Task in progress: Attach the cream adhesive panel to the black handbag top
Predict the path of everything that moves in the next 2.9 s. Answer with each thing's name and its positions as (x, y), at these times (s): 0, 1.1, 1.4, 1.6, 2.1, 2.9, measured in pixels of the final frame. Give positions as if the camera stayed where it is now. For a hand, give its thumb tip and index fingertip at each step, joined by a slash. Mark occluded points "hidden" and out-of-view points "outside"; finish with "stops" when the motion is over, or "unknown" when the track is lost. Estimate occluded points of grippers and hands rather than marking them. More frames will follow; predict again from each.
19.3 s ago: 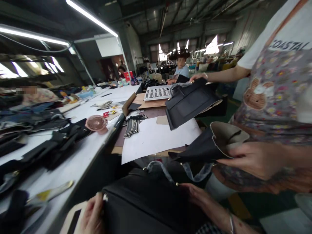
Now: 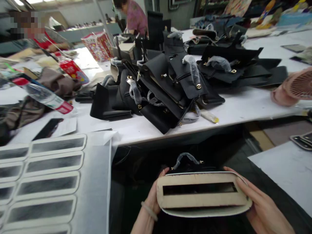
black handbag: (197, 175) (193, 173) (193, 173) (184, 175) (184, 178) (181, 177)
cream slotted adhesive panel: (202, 192) (203, 187) (203, 187) (196, 190) (197, 188) (194, 191)
left hand: (163, 170)/(168, 169) (165, 172)/(166, 163) (166, 172)/(166, 163) (166, 172)/(166, 163) (166, 172)/(167, 163) (159, 174)/(163, 164)

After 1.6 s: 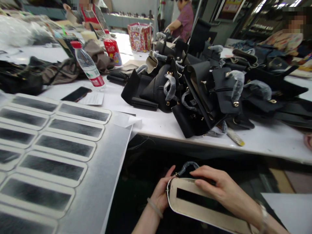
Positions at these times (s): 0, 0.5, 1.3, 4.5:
black handbag: (197, 185) (197, 189) (199, 187) outside
cream slotted adhesive panel: (210, 206) (211, 205) (213, 206) (222, 211)
left hand: (176, 176)/(173, 167) (175, 175)/(174, 167) (170, 175)/(173, 167) (171, 189)/(168, 212)
right hand: (198, 182)/(193, 180) (185, 178)/(191, 186) (197, 171)/(196, 176) (262, 227)/(258, 231)

